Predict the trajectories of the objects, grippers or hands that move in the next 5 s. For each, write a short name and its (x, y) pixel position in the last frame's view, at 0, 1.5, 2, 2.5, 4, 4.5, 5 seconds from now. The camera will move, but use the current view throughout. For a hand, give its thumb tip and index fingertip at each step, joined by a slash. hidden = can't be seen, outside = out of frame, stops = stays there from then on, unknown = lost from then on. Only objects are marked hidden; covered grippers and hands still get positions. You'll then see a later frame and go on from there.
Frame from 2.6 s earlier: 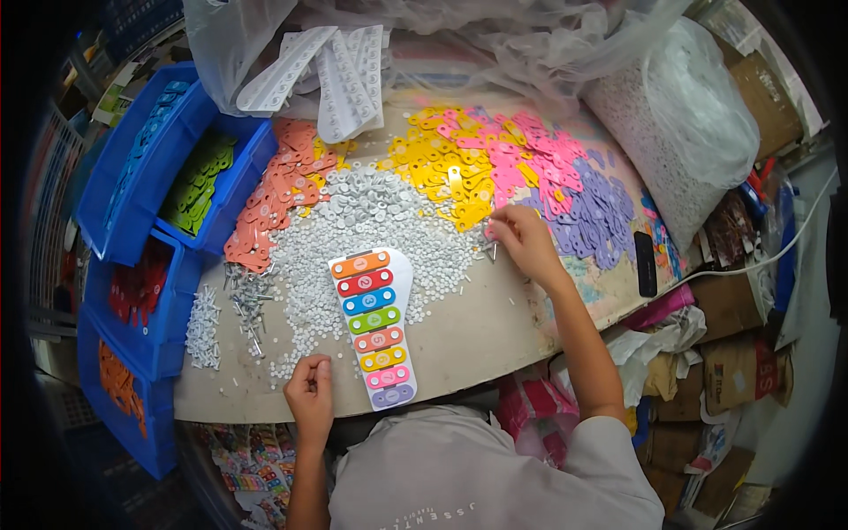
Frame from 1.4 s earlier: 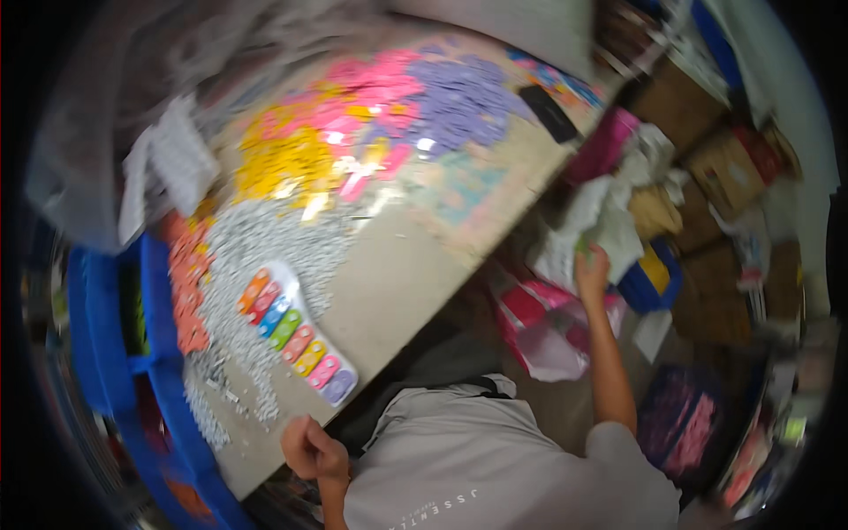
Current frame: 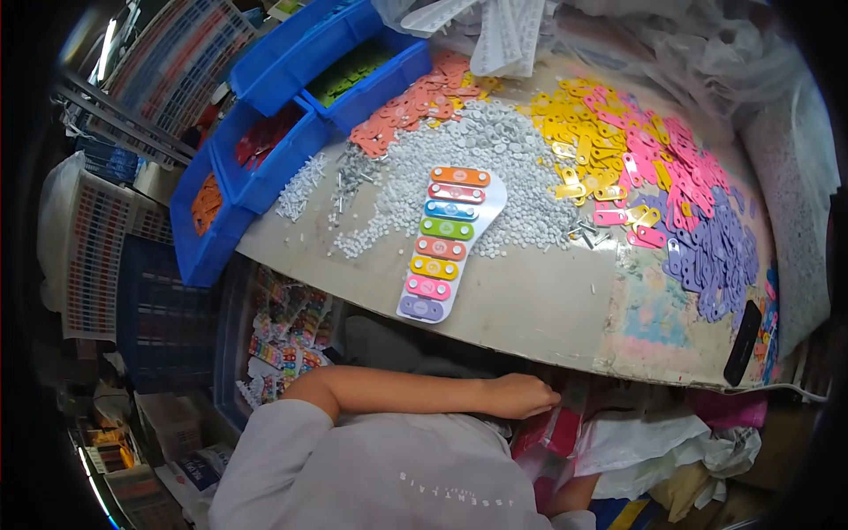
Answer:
green plastic basket: hidden (656, 423) (643, 432) (629, 442) (623, 427) (625, 377) (615, 403)
white woven sack: (636, 448) (652, 422) (645, 423) (679, 458) (682, 441) (669, 404) (677, 441)
left hand: (547, 409)/(539, 405) (545, 425)/(552, 422) (571, 445)/(584, 440) (572, 449)/(588, 441) (575, 420)/(604, 413) (565, 400)/(580, 385) (579, 428)/(609, 419)
right hand: (594, 418)/(600, 409) (630, 400)/(636, 397) (611, 395)/(617, 391) (614, 440)/(623, 452) (613, 433)/(626, 438) (600, 385)/(611, 389) (603, 416)/(615, 418)

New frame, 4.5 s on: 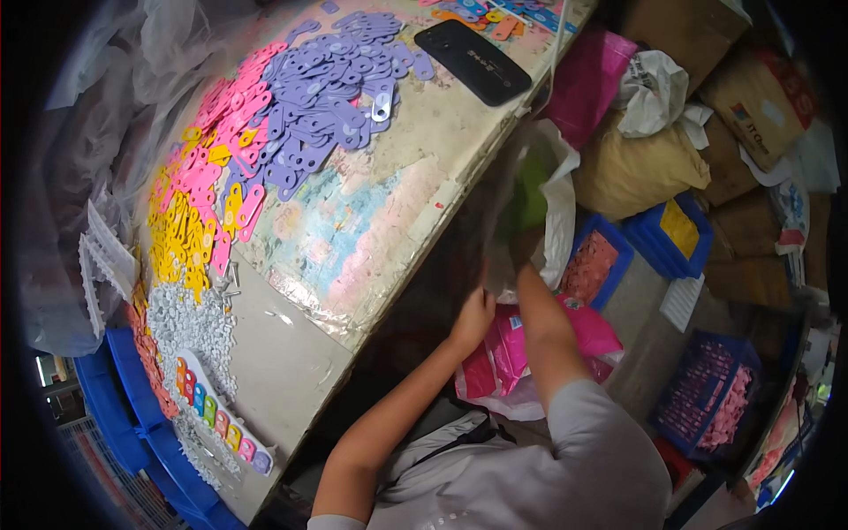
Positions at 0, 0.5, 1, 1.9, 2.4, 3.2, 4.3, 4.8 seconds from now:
green plastic basket: (529, 196) (556, 215) (540, 194) (573, 235) (639, 261) (324, 88) (205, 205) (746, 131)
white woven sack: (530, 205) (569, 224) (535, 216) (578, 230) (563, 237) (516, 308) stops
bunch of small metal pins: hidden hidden hidden (522, 238) (591, 260) (332, 158) (262, 268) (262, 267)
left hand: (495, 300)/(490, 273) (526, 308)/(533, 269) (489, 301)/(477, 262) (506, 292)/(498, 259) (516, 291)/(508, 255) (297, 443)/(245, 442) (308, 436)/(249, 418) (304, 435)/(245, 422)
right hand: (524, 228)/(535, 216) (564, 233)/(574, 219) (539, 237)/(544, 227) (577, 258)/(566, 250) (664, 292)/(653, 275) (390, 76)/(393, 75) (280, 295)/(244, 192) (729, 254)/(766, 232)

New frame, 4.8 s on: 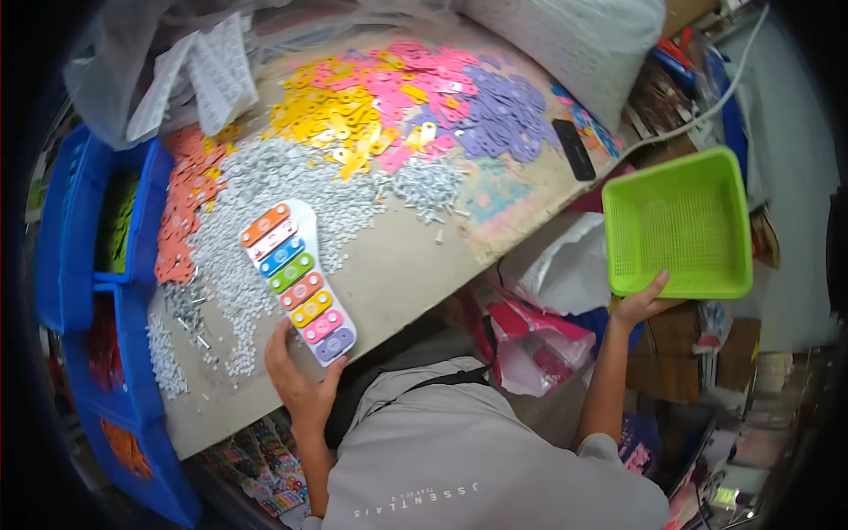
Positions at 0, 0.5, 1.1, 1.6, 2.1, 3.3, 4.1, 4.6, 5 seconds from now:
colorful toy xylophone: (297, 280) (297, 280) (297, 280) (297, 280) (297, 280) (325, 260) (313, 249) (292, 486) (246, 509)
green plastic basket: (677, 225) (602, 252) hidden hidden hidden hidden hidden hidden hidden
left hand: (338, 359)/(283, 327) (345, 357)/(283, 328) (357, 362)/(291, 325) (206, 392)/(203, 387) (193, 386)/(188, 384) (352, 336)/(314, 315) (360, 357)/(329, 331) (315, 467)/(309, 480) (261, 517)/outside
right hand: (660, 271)/(679, 272) (597, 259)/(611, 267) (479, 201)/(481, 193) (501, 200)/(501, 197) (403, 280)/(400, 276) (370, 318)/(375, 305) (362, 336)/(364, 321) (319, 410)/(305, 414) (316, 325)/(314, 323)

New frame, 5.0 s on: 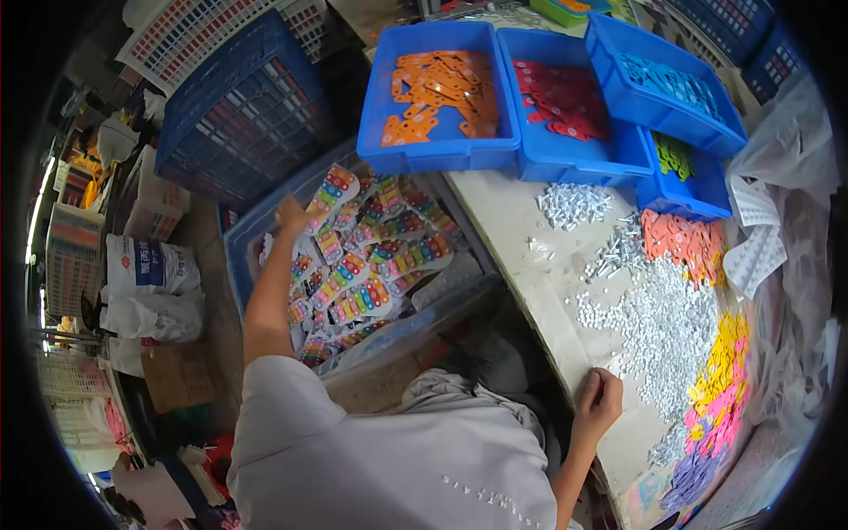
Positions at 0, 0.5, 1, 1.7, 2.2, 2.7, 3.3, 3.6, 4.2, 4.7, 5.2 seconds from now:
white xylophone base: (751, 261) (751, 261) (759, 263) (811, 380) (661, 425) (633, 383) (644, 384) stops
left hand: (314, 207)/(294, 192) (519, 318)/(523, 317) (585, 355)/(597, 350) (589, 355)/(599, 352) (612, 360)/(627, 342) (557, 433)/(594, 415) (580, 422)/(608, 401) (599, 267)/(600, 264) (604, 272)/(603, 268) (577, 18)/(572, 23) (599, 260)/(596, 256)
right hand: (599, 375)/(598, 372) (590, 380)/(593, 378) (743, 293)/(751, 302) unknown

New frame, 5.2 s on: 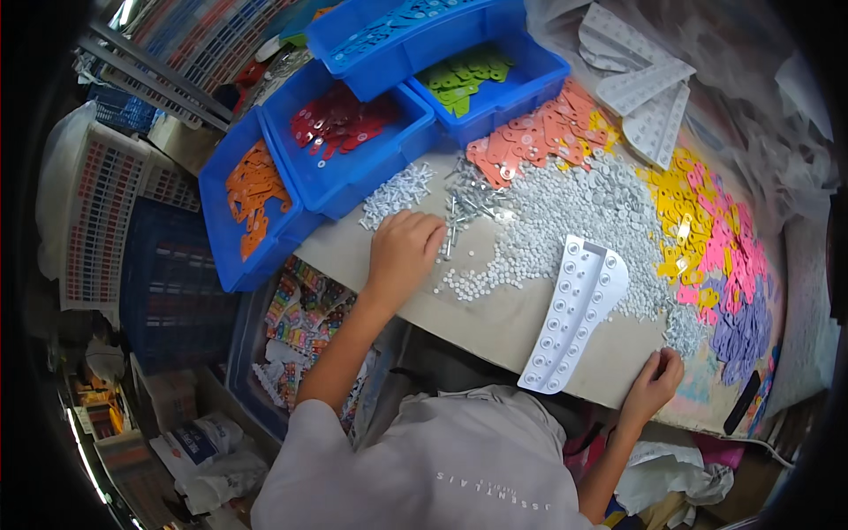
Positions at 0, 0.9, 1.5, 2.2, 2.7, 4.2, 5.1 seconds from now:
small metal pin: hidden hidden (521, 302) hidden hidden (587, 255) (587, 255)
small metal pin: hidden hidden hidden (597, 288) (587, 271) stops
left hand: (440, 233)/(435, 232) (473, 285)/(480, 276) (509, 297)/(511, 291) (588, 251)/(589, 246) (585, 256)/(591, 249) (483, 209)/(485, 203) (575, 287)/(575, 280)
right hand: (659, 355)/(664, 351) (646, 340)/(650, 336) (656, 310)/(659, 312) (607, 298)/(608, 291) (594, 281)/(596, 273) (666, 310)/(673, 299) (677, 308)/(678, 302)

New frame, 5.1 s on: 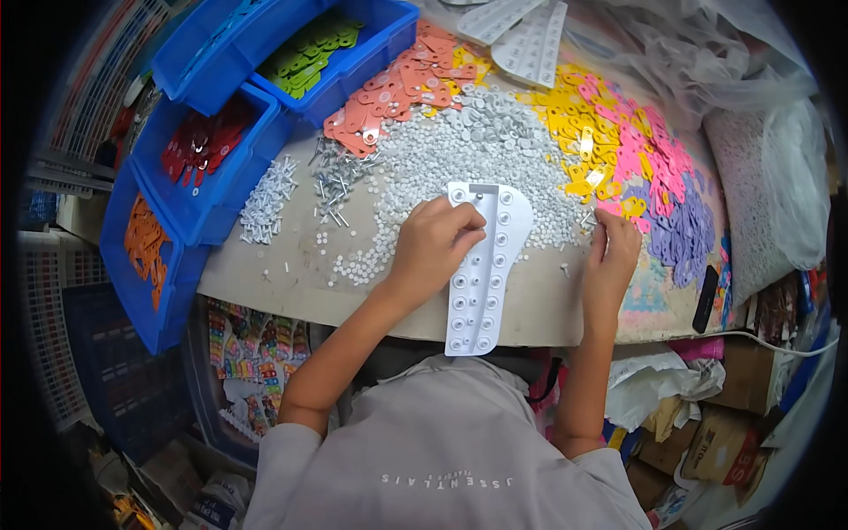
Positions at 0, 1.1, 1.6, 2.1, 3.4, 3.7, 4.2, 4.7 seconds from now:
left hand: (478, 235)/(475, 228) (337, 221)/(333, 211) (335, 214)/(331, 213) (363, 219)/(361, 211) (480, 301)/(476, 295) (482, 312)/(482, 302) (336, 213)/(324, 221) (367, 233)/(367, 223)
right hand: (601, 228)/(600, 221) (501, 262)/(499, 252) (597, 218)/(602, 211) (578, 229)/(580, 228) (595, 228)/(596, 221) (594, 229)/(595, 223) (607, 222)/(611, 219) (492, 321)/(487, 311)

